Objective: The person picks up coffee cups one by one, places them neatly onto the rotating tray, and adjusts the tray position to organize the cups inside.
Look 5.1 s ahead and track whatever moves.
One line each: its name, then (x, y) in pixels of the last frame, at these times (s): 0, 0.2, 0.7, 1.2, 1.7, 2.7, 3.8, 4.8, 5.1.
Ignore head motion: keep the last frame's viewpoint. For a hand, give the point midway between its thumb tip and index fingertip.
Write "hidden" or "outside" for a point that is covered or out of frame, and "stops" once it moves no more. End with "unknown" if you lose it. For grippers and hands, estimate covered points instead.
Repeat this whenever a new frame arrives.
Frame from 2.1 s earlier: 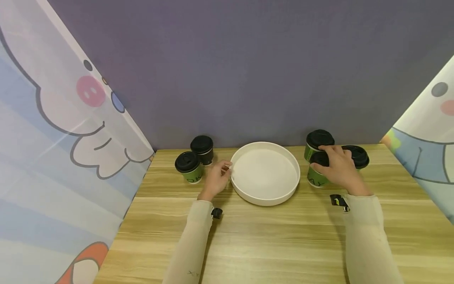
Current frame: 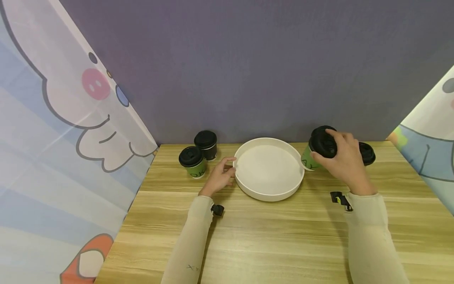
green coffee cup with black lid: (319, 149) (314, 150) (300, 153) (289, 157) (279, 162) (262, 171) (254, 172) (251, 169) (251, 169)
right hand: (324, 141) (319, 141) (304, 144) (291, 151) (279, 157) (260, 169) (256, 168) (311, 144) (339, 140)

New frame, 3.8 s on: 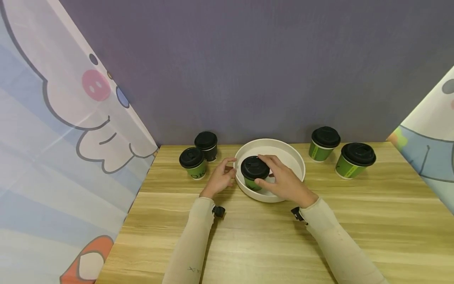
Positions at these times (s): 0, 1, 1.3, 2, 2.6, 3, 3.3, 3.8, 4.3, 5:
green coffee cup with black lid: (355, 160) (355, 160) (355, 160) (353, 159) (352, 159) (352, 159) (347, 157) (344, 152) (332, 150) (308, 152)
right hand: (257, 169) (312, 145) (339, 141) (360, 144) (358, 147) (357, 147) (356, 145) (350, 139) (336, 138) (307, 145)

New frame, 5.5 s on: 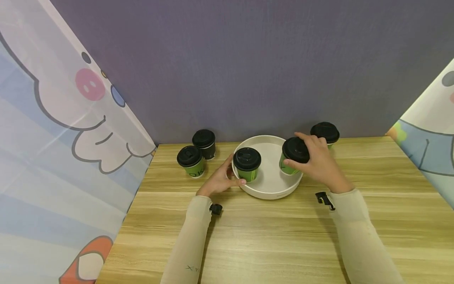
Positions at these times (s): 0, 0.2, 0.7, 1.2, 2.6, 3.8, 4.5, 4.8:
green coffee cup with black lid: (247, 164) (247, 163) (247, 163) (246, 162) (244, 158) stops
green coffee cup with black lid: (294, 155) (289, 158) (281, 164) (274, 169) (265, 173) stops
right hand: (293, 148) (287, 152) (278, 159) (271, 164) (262, 170) (268, 160) (291, 149) (311, 141)

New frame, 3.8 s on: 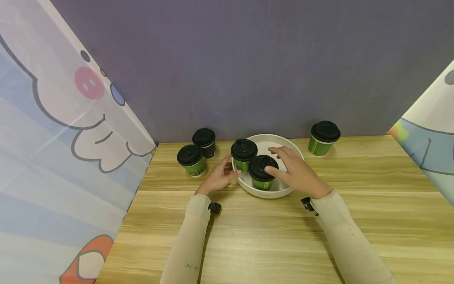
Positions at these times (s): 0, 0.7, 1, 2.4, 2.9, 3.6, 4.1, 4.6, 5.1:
right hand: (268, 159) (291, 148) (311, 140) (325, 126) (327, 131) (328, 137) (327, 137) (329, 132) (326, 129)

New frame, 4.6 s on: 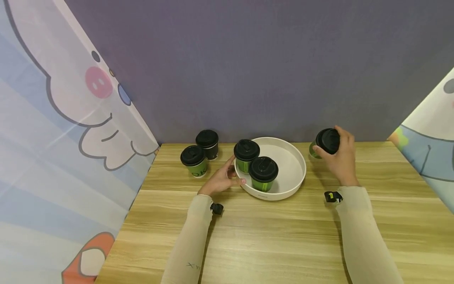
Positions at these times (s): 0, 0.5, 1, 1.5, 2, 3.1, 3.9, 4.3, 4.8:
green coffee cup with black lid: (247, 155) (247, 154) (247, 153) (247, 151) (248, 150) (249, 146) stops
green coffee cup with black lid: (263, 174) (263, 173) (261, 172) (258, 172) (257, 171) (253, 169) stops
green coffee cup with black lid: (325, 144) (322, 141) (310, 145) (297, 154) (290, 163) (281, 172) stops
right hand: (330, 136) (327, 132) (313, 137) (299, 146) (288, 156) (277, 168) (282, 169) (299, 161) (305, 155)

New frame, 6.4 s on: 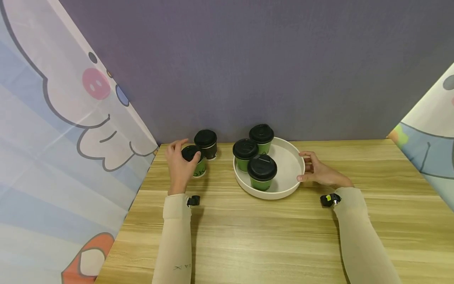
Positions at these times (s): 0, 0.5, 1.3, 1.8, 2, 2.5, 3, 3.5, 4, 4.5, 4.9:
green coffee cup with black lid: (262, 139) (263, 139) (268, 139) (272, 140) (274, 140) (277, 141) (279, 142) (279, 141) (281, 142) (283, 143) (284, 144)
green coffee cup with black lid: (245, 155) (246, 154) (246, 150) (249, 146) (250, 145) (253, 143) (254, 141) (254, 141) (255, 141) (257, 140) (259, 140)
green coffee cup with black lid: (262, 172) (262, 171) (256, 170) (252, 168) (251, 166) (248, 163) (247, 162) (248, 162) (248, 160) (246, 154) (245, 152)
green coffee cup with black lid: (194, 161) (195, 161) (195, 161) (198, 157) (201, 157) (209, 157) (219, 162) (226, 165) (237, 168) (249, 169) (255, 169)
left hand: (191, 146) (192, 149) (192, 152) (196, 148) (200, 147) (210, 148) (221, 154) (231, 160) (243, 166) (255, 171) (261, 170)
right hand: (303, 167) (305, 158) (306, 161) (305, 166) (305, 167) (303, 168) (302, 167) (304, 158) (305, 161) (306, 164) (305, 167)

